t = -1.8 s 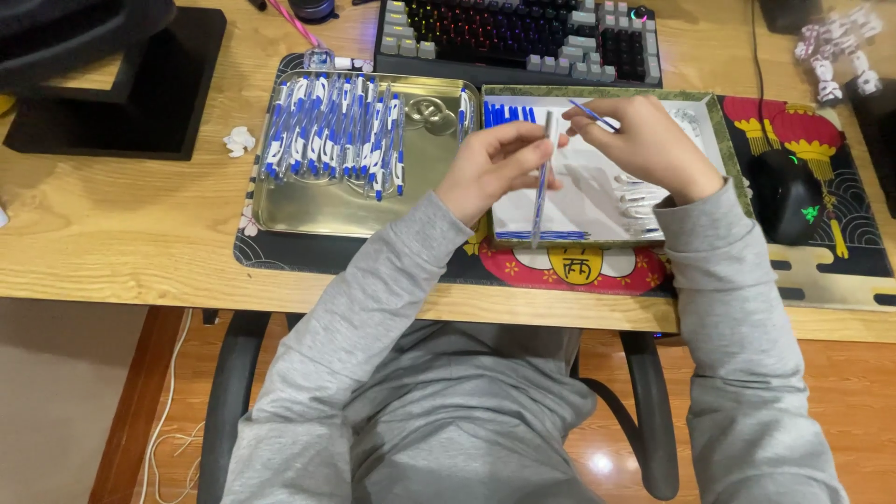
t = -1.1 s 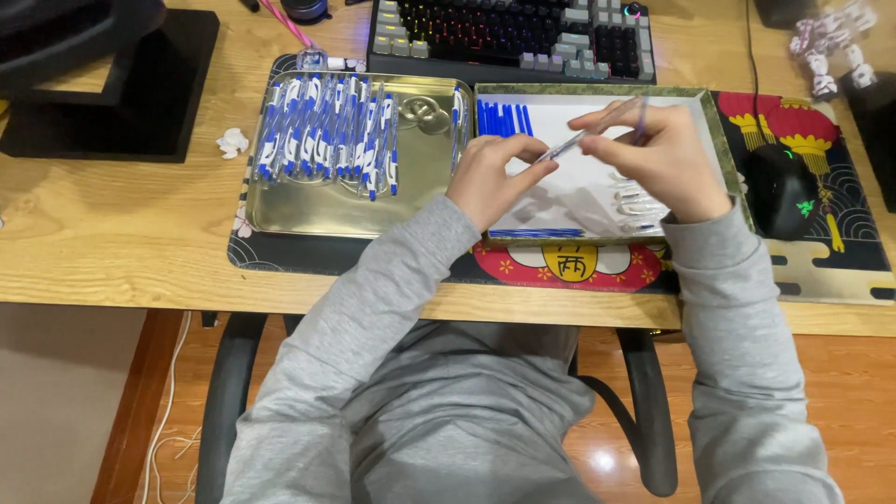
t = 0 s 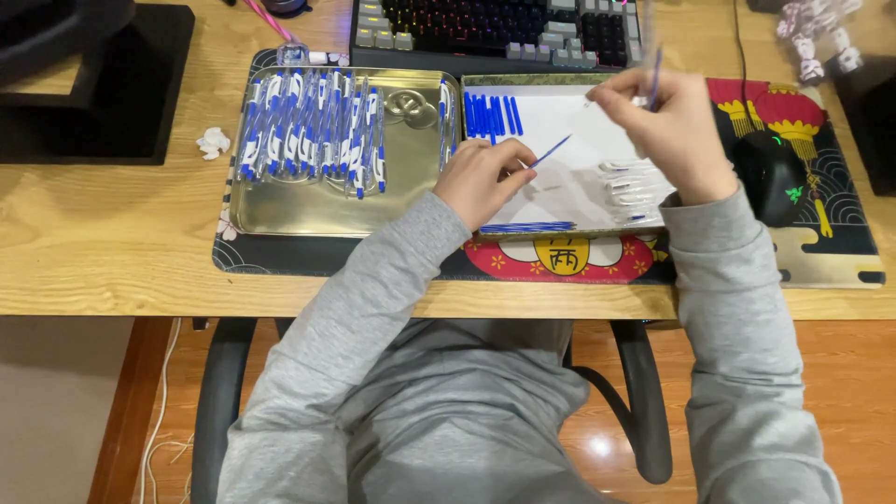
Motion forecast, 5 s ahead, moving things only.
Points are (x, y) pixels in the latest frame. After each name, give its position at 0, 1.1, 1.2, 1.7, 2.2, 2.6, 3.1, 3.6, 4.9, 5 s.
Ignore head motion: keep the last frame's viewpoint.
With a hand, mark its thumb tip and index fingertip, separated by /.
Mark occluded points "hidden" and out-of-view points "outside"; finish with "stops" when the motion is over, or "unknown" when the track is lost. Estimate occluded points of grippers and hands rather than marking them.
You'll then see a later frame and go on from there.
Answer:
thin blue ink refill: (655, 81) (663, 90) (673, 88) (699, 87) (679, 111) (673, 123) (671, 108) (615, 115) (649, 90) (623, 109)
clear pen barrel with white clip: (647, 56) (653, 78) (660, 81) (663, 79) (651, 139) (644, 152) (654, 154) hidden hidden hidden
thin blue ink refill: (546, 154) (537, 224) (537, 224) (538, 225) (540, 223) (539, 223) (528, 223) (528, 223) hidden hidden
clear pen barrel with white clip: (377, 137) (377, 137) (377, 137) (377, 137) (377, 137) (377, 137) (377, 137) (371, 116) (560, 137) (539, 165)
blue pen plunger: hidden hidden hidden hidden hidden hidden hidden hidden (608, 99) (586, 120)
left hand: (534, 172)/(531, 166) (549, 208)/(502, 228) (549, 207)/(509, 229) (548, 205)/(518, 226) (549, 205)/(515, 223) (549, 206)/(509, 225) (456, 125)/(452, 114) (400, 160)/(406, 127) (538, 151)/(535, 148) (534, 142)/(544, 153)
right hand: (596, 93)/(595, 102) (664, 102)/(678, 111) (660, 96)/(677, 103) (681, 111)/(708, 113) (658, 145)/(660, 140) (655, 148)/(652, 152) (644, 122)/(649, 135) (592, 128)/(590, 141) (600, 107)/(586, 100) (574, 130)/(565, 124)

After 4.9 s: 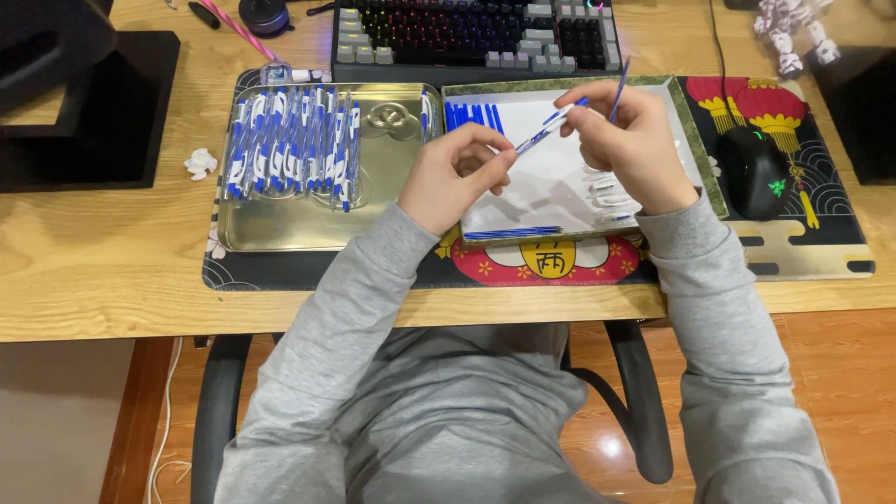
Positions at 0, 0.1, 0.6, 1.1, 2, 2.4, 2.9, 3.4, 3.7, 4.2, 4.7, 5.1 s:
thin blue ink refill: (619, 92) (595, 112) (600, 115) (551, 174) (620, 107) (620, 102) (635, 83) (517, 123) (528, 136) (621, 76) (660, 78) (583, 94)
clear pen barrel with white clip: (529, 144) (512, 172) (491, 152) (495, 132) (513, 176) (515, 189) (457, 138) (448, 142) (481, 143) (546, 136) (618, 78) (583, 91)
blue pen plunger: (578, 104) (559, 125) (491, 87) (449, 93) (497, 112) (554, 140) (571, 107) (511, 123) (501, 125) stops
left hand: (514, 158)/(511, 154) (510, 149)/(521, 159) (488, 130)/(498, 114) (484, 122)/(479, 110) (518, 158)/(512, 146) (536, 188)/(520, 173) (453, 108)/(475, 108) (448, 109)/(469, 112) (474, 124)/(474, 111) (518, 177)/(513, 169) (511, 181)/(515, 170) (509, 176)/(510, 172)
right hand: (572, 111)/(559, 105) (549, 135)/(540, 130) (577, 108)/(547, 86) (520, 151)/(500, 131) (597, 107)/(554, 98) (566, 125)/(552, 129) (588, 103)/(577, 99) (525, 141)/(513, 122) (508, 159)/(487, 154) (568, 121)/(563, 111) (604, 85)/(598, 82) (560, 113)/(543, 112)

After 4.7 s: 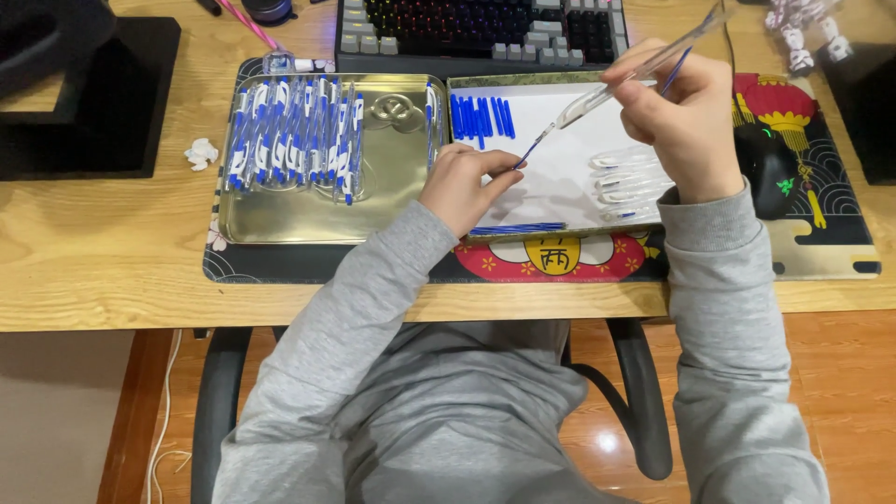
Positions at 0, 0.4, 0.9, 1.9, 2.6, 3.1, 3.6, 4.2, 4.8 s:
thin blue ink refill: (675, 73) (594, 88) (697, 50) (671, 100) (665, 106) (657, 117) (666, 106) (572, 122) (563, 131)
clear pen barrel with white clip: (633, 73) (598, 87) (690, 45) (660, 88) (645, 115) (643, 135) (645, 143) stops
thin blue ink refill: (532, 148) (519, 151) (535, 170) (530, 215) (529, 227) (530, 224) (527, 225) (515, 224) (515, 224)
clear pen barrel with white clip: (356, 140) (356, 140) (356, 140) (356, 140) (356, 140) (356, 140) (356, 140) (360, 123) (355, 117)
left hand: (517, 176)/(521, 165) (516, 172)/(517, 168) (522, 188)/(523, 176) (523, 215)/(520, 222) (537, 215)/(485, 235) (537, 214)/(502, 235) (536, 207)/(499, 229) (391, 138)/(373, 123) (382, 146)/(384, 132)
right hand: (616, 80)/(611, 77) (571, 108)/(552, 106) (647, 67)/(647, 78) (672, 120)/(686, 121) (658, 128)/(670, 119) (653, 143)/(654, 137) (651, 117)/(660, 112) (569, 129)/(553, 126) (558, 139)/(545, 139)

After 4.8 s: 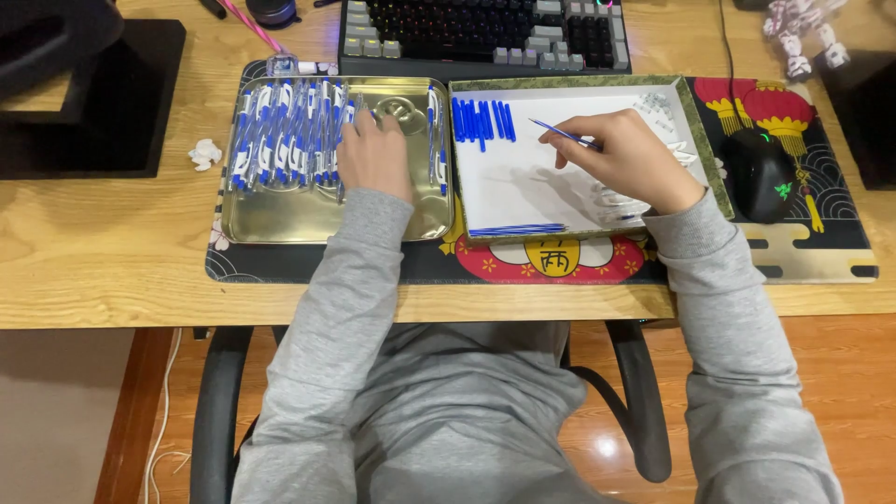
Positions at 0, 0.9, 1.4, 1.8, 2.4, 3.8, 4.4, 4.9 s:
thin blue ink refill: (566, 134) (581, 116) (561, 168) (547, 169) (572, 138) (659, 80) (528, 124) (560, 139)
clear pen barrel with white clip: (358, 119) (428, 119) (478, 127) (485, 134) (500, 150) (472, 135) (450, 128) (485, 127)
blue pen plunger: hidden (451, 86) (493, 76) (461, 70) (481, 103) (579, 88) (524, 118) (530, 118)
left hand: (385, 148)/(388, 134) (431, 122)/(432, 106) (477, 122)/(481, 90) (481, 121)/(477, 97) (510, 144)/(499, 119) (473, 118)/(489, 114) (453, 106)/(471, 99) (468, 115)/(453, 90)
right hand: (560, 142)/(547, 142) (565, 115)/(544, 115) (526, 150)/(507, 127) (519, 160)/(501, 130) (555, 132)/(519, 129) (607, 76)/(588, 72) (519, 134)/(517, 114) (527, 165)/(501, 145)

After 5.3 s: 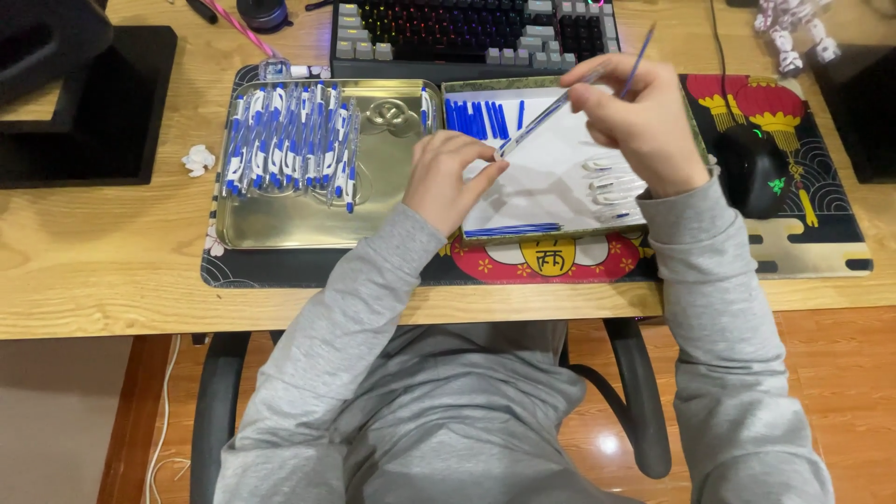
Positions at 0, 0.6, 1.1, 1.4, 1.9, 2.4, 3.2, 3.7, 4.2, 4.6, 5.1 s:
thin blue ink refill: (636, 66) (707, 51) (628, 81) (696, 58) (660, 91) (693, 77) (714, 122) (689, 154) (665, 170) (638, 153) (567, 144)
clear pen barrel with white clip: (543, 118) (626, 68) (604, 62) (687, 51) (657, 84) (692, 59) (687, 123) (662, 163) (647, 197) hidden hidden
thin blue ink refill: hidden (507, 151) (518, 160) (523, 206) (525, 226) (522, 225) (523, 225) (524, 224) (523, 223) (513, 226) (513, 226)
clear pen barrel with white clip: (350, 160) (350, 160) (350, 160) (350, 160) (350, 160) (350, 160) (350, 160) (350, 160) (350, 160) (352, 145) (355, 130)
left hand: (503, 165)/(496, 157) (501, 175)/(495, 177) (502, 190)/(502, 187) (510, 211)/(506, 212) (521, 210)/(490, 233) (519, 207)/(487, 235) (516, 206)/(485, 235) (517, 206)/(489, 232) (516, 206)/(486, 233) (447, 145)/(442, 140) (394, 161)/(387, 152)
right hand: (565, 97)/(559, 91) (649, 36)/(641, 47) (574, 83)/(565, 83) (683, 73)/(723, 90) (669, 95)/(684, 112) (702, 101)/(715, 107) (682, 139)/(702, 130) (670, 186)/(681, 178) (649, 205)/(655, 197) (624, 167)/(626, 171) (553, 154)/(547, 151)

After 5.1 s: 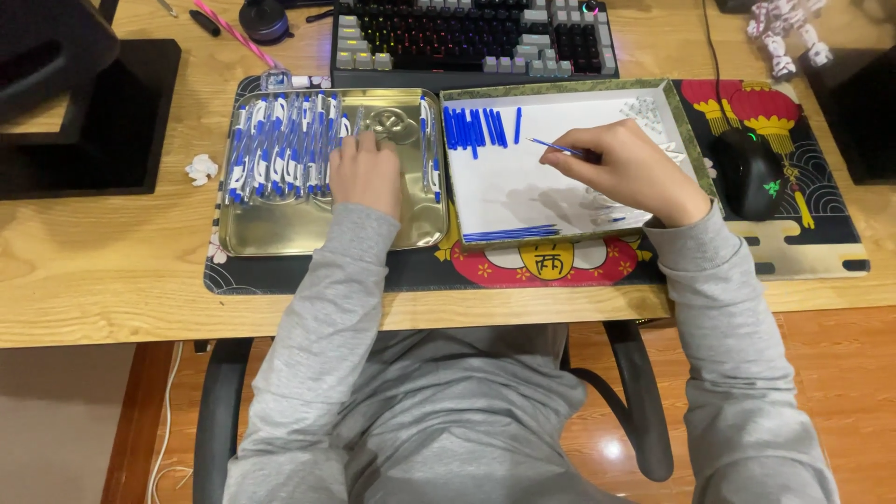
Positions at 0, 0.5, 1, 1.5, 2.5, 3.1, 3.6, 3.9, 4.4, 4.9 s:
thin blue ink refill: (563, 148) (568, 128) (573, 164) (621, 113) (540, 188) (540, 191) (566, 143) (574, 131) (565, 143) (625, 149)
clear pen barrel with white clip: (354, 137) (360, 135) (415, 131) (496, 127) (481, 143) (487, 143) (502, 175) (498, 182) (501, 188) (504, 190)
blue pen plunger: hidden hidden hidden (421, 127) (429, 115) (435, 118) (463, 131) (481, 126) (517, 156) (536, 168)
left hand: (393, 168)/(386, 159) (391, 155)/(392, 124) (499, 177)/(514, 156) (455, 132)/(454, 122) (464, 136)/(466, 110) (468, 142)/(473, 116) (489, 164)/(489, 144) (498, 169)/(496, 143) (514, 197)/(502, 175) (517, 198)/(515, 179)
right hand: (549, 158)/(543, 156) (557, 130)/(545, 154) (516, 160)/(510, 153) (556, 116)/(559, 130) (504, 163)/(485, 147) (501, 165)/(486, 149) (541, 140)/(507, 153) (555, 120)/(520, 153) (508, 160)/(503, 141) (543, 152)/(536, 149)

